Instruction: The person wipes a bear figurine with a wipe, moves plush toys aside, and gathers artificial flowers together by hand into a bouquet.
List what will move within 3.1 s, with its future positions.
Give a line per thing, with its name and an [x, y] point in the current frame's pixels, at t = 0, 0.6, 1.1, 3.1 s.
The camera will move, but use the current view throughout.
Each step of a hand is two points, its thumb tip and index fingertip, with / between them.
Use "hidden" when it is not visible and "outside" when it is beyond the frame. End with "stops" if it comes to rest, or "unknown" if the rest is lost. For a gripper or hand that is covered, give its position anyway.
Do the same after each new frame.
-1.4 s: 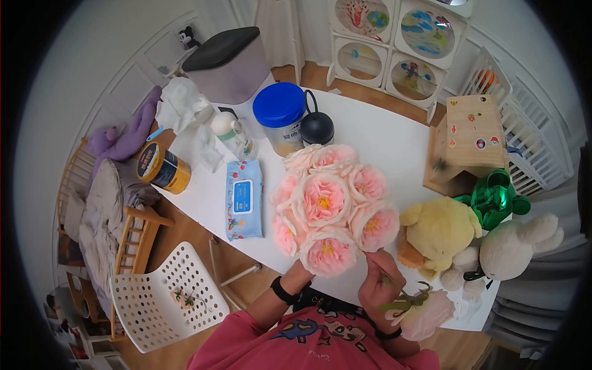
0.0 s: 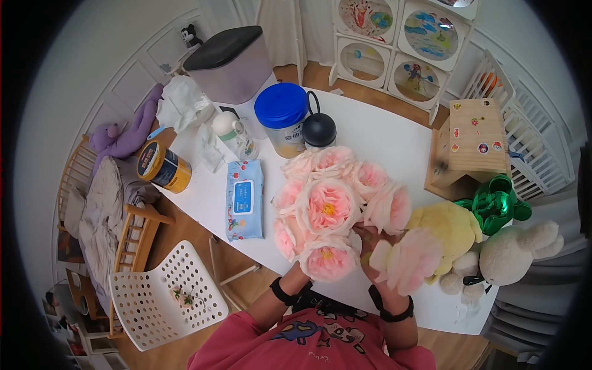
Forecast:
single pink artificial rose: [407, 261] [391, 248] [383, 253] hidden
right hand: [372, 256]/[374, 248] [359, 248]/[366, 235] [357, 257]/[355, 249] unknown

